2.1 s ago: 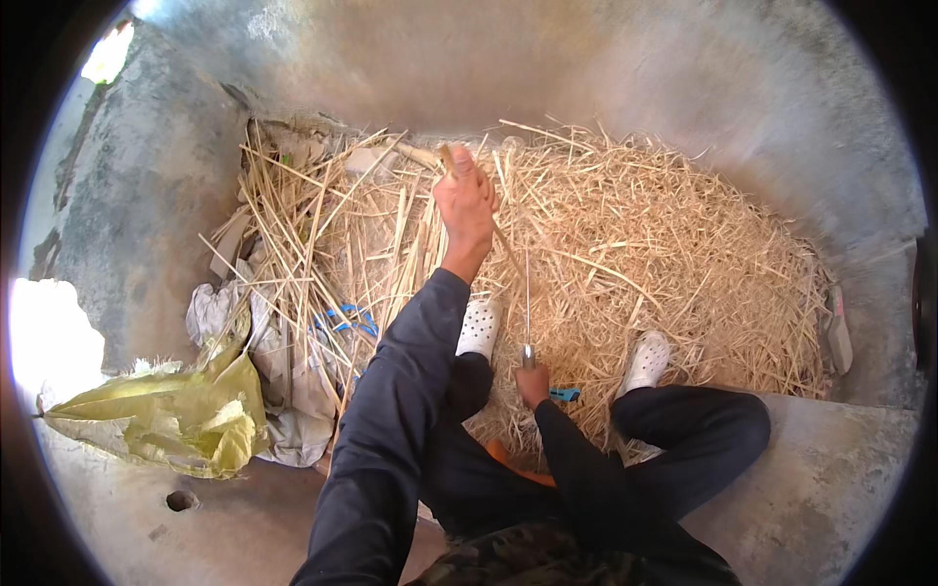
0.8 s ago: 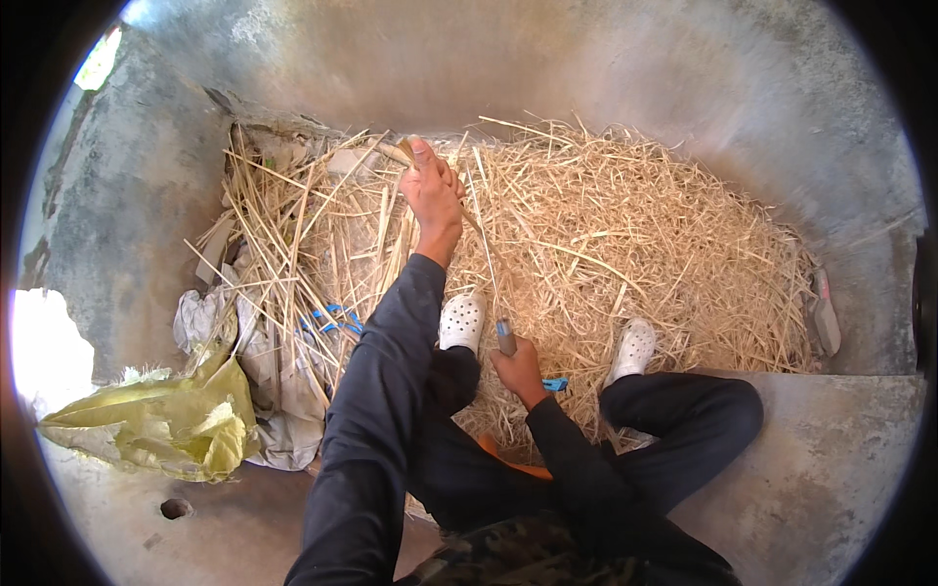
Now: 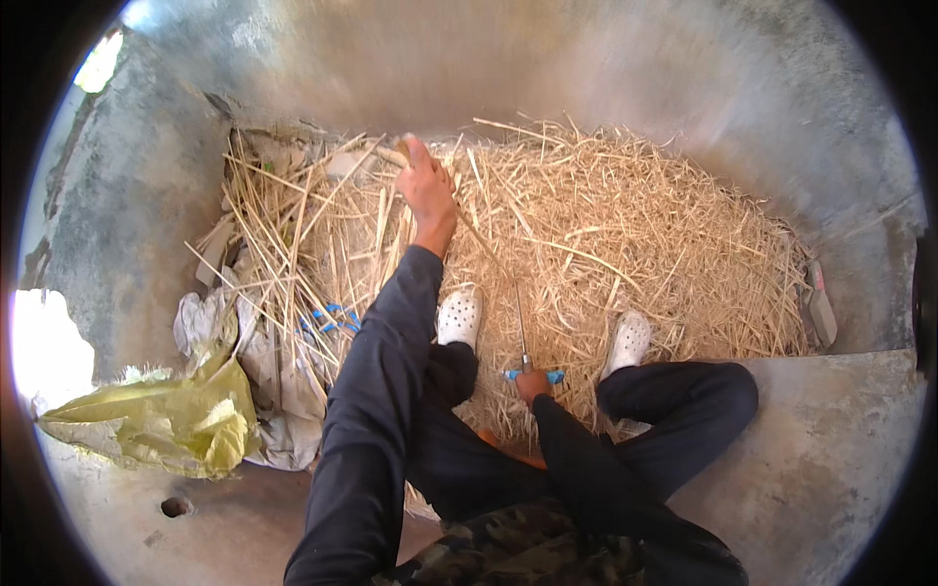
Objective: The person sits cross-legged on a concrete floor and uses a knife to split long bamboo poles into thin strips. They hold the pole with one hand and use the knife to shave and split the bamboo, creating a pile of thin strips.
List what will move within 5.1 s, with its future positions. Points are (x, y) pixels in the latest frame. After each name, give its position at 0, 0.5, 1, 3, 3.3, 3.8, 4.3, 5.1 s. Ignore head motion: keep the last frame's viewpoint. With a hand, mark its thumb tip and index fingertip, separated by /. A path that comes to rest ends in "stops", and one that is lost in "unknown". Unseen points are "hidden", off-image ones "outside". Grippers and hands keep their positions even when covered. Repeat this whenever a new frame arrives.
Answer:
long knife with metal collar: (523, 337) (501, 309) (526, 336) (512, 294) (509, 324) (503, 293) (521, 326) (505, 317)
thin bamboo strip: (456, 209) (447, 212) (440, 215) (447, 215) (458, 204) (453, 203) (444, 211) (430, 222)
left hand: (412, 140)/(427, 177) (406, 144)/(424, 183) (383, 146)/(407, 174) (396, 160)/(420, 184) (416, 150)/(438, 177) (419, 151)/(439, 179) (404, 154)/(428, 178) (386, 164)/(410, 189)
right hand: (517, 371)/(520, 377) (499, 358)/(505, 360) (519, 364)/(527, 368) (505, 335)/(512, 340) (510, 365)/(517, 372) (501, 359)/(506, 363) (513, 359)/(519, 365) (487, 365)/(493, 371)

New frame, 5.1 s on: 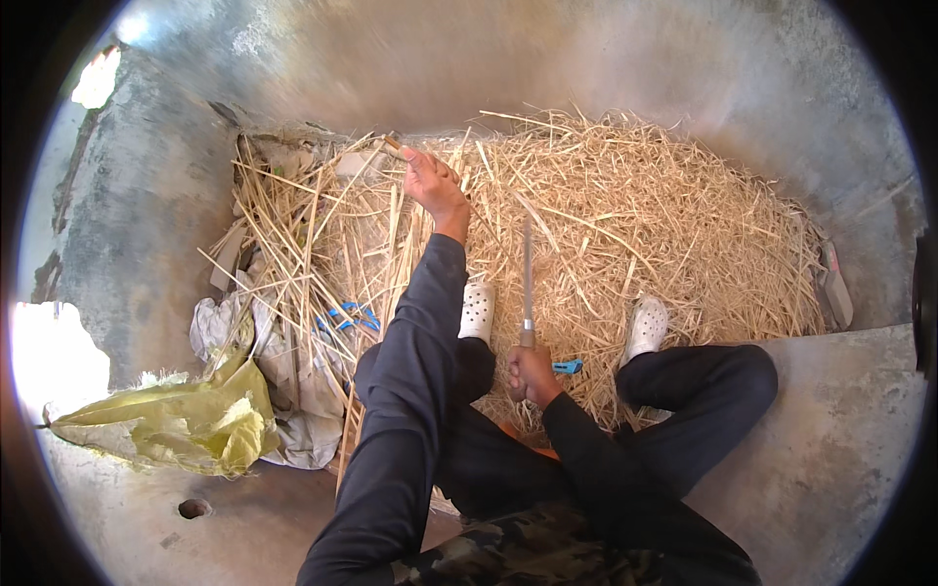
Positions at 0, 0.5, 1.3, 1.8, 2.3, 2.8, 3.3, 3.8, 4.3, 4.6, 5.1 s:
long knife with metal collar: (528, 305) (491, 290) (508, 303) (530, 343) (535, 331) (538, 322) (537, 345) (550, 336) (598, 352) (608, 339) (615, 342)
thin bamboo strip: (448, 208) (431, 213) (444, 203) (462, 194) (456, 197) (453, 196) (453, 198) (436, 155) (477, 153) (493, 151) (473, 153)
left hand: (402, 150)/(427, 175) (377, 163)/(408, 179) (400, 148)/(426, 171) (417, 138)/(444, 161) (409, 137)/(434, 160) (400, 142)/(426, 165) (405, 142)/(430, 167) (300, 103)/(353, 116) (258, 205)/(283, 201) (251, 212)/(273, 210) (244, 225)/(267, 218)
right hand: (509, 354)/(516, 360) (490, 343)/(490, 349) (510, 346)/(514, 355) (522, 368)/(524, 375) (525, 356)/(525, 371) (530, 349)/(539, 356) (537, 371)/(538, 373) (545, 367)/(551, 370) (594, 423)/(599, 424) (597, 411)/(602, 412) (598, 404)/(603, 407)

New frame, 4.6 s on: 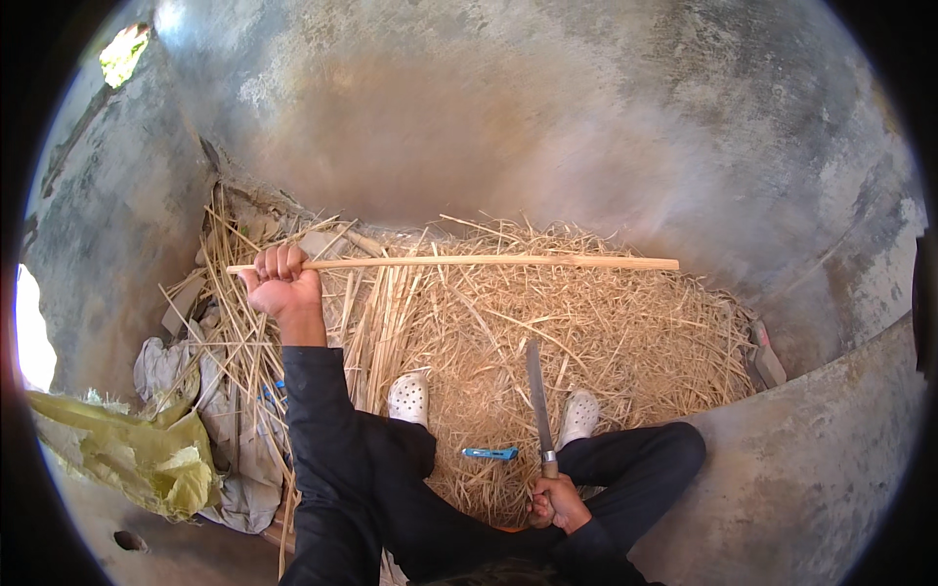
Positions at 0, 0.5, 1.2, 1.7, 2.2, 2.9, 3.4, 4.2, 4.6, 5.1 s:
long knife with metal collar: (542, 425) (548, 427) (556, 433) (550, 434) (553, 438) (548, 435) (597, 367) (588, 351) (581, 349) (498, 397)
thin bamboo strip: (454, 259) (437, 259) (254, 351) hidden hidden hidden hidden hidden hidden hidden
long flat bamboo strip: hidden hidden hidden hidden (358, 426) (343, 399) (353, 344) (360, 282) (301, 298) (329, 314)
left hand: (237, 270)/(261, 275) (228, 280)/(253, 281) (200, 454)/(203, 438) (289, 391)/(289, 394) (371, 435)/(366, 433) (344, 408)/(347, 415) (361, 364)/(343, 337) (338, 324)/(351, 285) (311, 301)/(336, 275) (379, 329)/(373, 335)
right hand: (534, 487)/(539, 488) (535, 481)/(540, 483) (548, 482)/(556, 484) (546, 485)/(551, 486) (550, 485)/(555, 487) (545, 484)/(549, 484) (581, 385)/(583, 389) (568, 387)/(571, 389) (558, 394)/(562, 395) (490, 436)/(494, 443)

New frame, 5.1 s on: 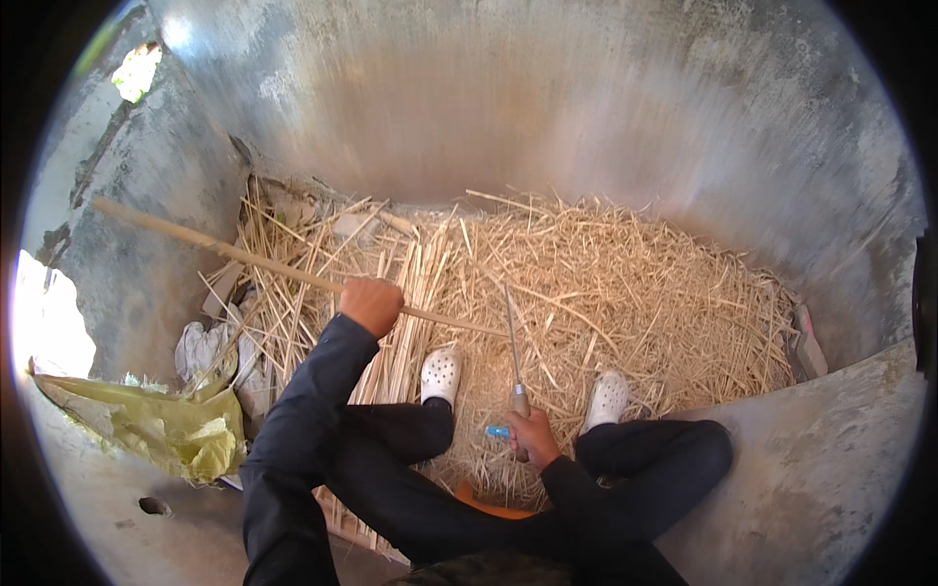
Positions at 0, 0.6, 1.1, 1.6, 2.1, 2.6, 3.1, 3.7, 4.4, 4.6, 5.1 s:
long knife with metal collar: (517, 374) (516, 400) (502, 400) (484, 400) (498, 410) (507, 404) (509, 389) (511, 378) (512, 358) (517, 413) (513, 394)
long flat bamboo strip: (344, 290) (377, 292) (386, 276) (383, 268) (385, 273) (394, 264) (401, 261) (393, 262) (389, 267) (402, 261) (457, 251)
left hand: (392, 304)/(388, 309) (438, 316)/(434, 317) (442, 305)/(437, 310) (439, 299)/(434, 304) (434, 304)/(430, 309) (449, 304)/(443, 310) (449, 296)/(444, 302) (442, 296)/(438, 303) (438, 299)/(434, 301) (449, 298)/(444, 300) (483, 289)/(476, 295)
right hand: (506, 414)/(511, 421) (510, 429)/(515, 432) (496, 429)/(500, 435) (482, 427)/(490, 430) (494, 430)/(501, 435) (500, 429)/(504, 433) (502, 420)/(503, 429) (505, 419)/(510, 427) (501, 406)/(505, 415) (518, 439)/(521, 443) (505, 421)/(514, 422)

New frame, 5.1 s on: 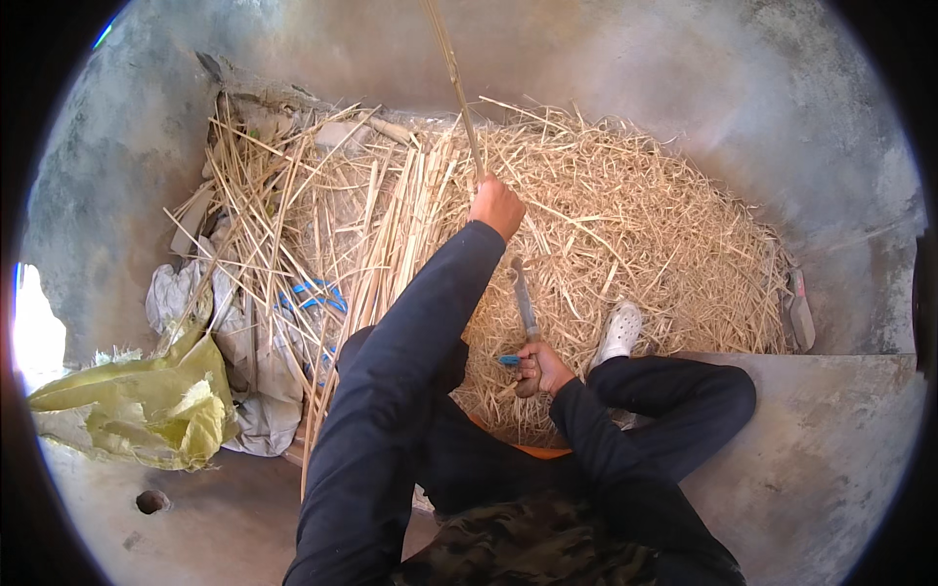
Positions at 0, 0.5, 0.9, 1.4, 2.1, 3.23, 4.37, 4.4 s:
long knife with metal collar: (529, 322) (527, 285) (524, 324) (522, 333) (579, 305) (592, 291) (552, 304) (550, 303)
long flat bamboo strip: (478, 161) (425, 170) (421, 168) (412, 164) (346, 105) (481, 31) (474, 90) (470, 89)
left hand: (507, 206)/(498, 212) (468, 204)/(463, 209) (464, 203)/(461, 207) (465, 204)/(459, 207) (348, 116)/(334, 110) (513, 13)/(499, 14) (479, 29)/(486, 63) (473, 30)/(481, 66)
right hand: (521, 351)/(530, 353) (515, 335)/(520, 343) (515, 355)/(518, 362) (512, 369)/(514, 375) (560, 358)/(563, 364) (570, 364)/(574, 367) (540, 359)/(547, 366) (539, 358)/(546, 364)

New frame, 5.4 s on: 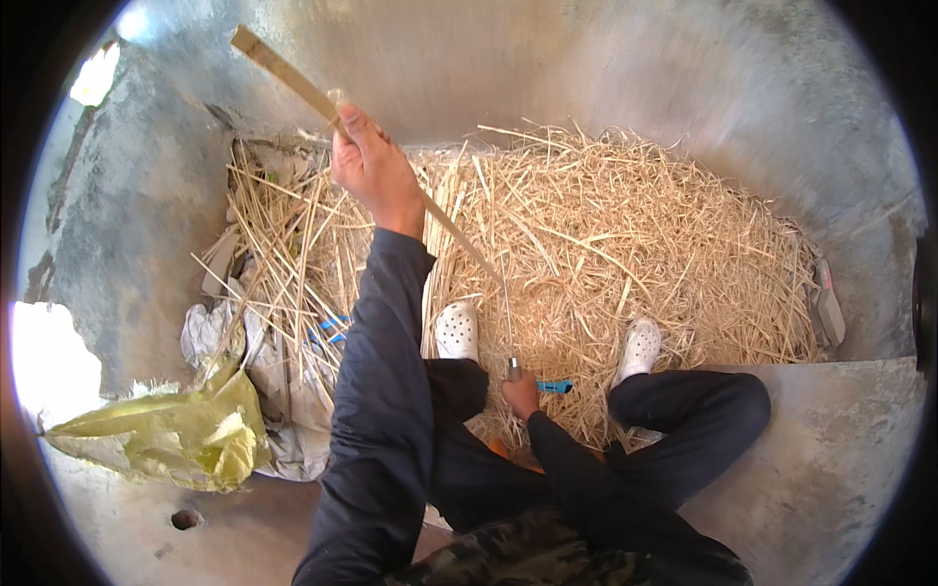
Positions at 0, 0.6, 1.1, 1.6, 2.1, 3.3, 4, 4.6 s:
long knife with metal collar: (510, 344) (498, 324) (512, 320) (497, 323) (505, 326) (517, 356) (514, 343) (511, 341)
long flat bamboo strip: (403, 179) (420, 161) (429, 149) (403, 176) (396, 174) (454, 224) (395, 203) (432, 212)
left hand: (344, 112)/(371, 139) (380, 87)/(400, 120) (367, 96)/(424, 103) (370, 154)/(407, 179) (361, 154)/(397, 176) (387, 135)/(419, 168) (311, 143)/(366, 177) (376, 167)/(411, 192)
right hand: (503, 375)/(507, 379) (493, 378)/(500, 383) (502, 375)/(507, 374) (484, 364)/(487, 371) (496, 369)/(498, 373) (511, 375)/(513, 376) (511, 375)/(512, 381) (516, 380)/(518, 378)

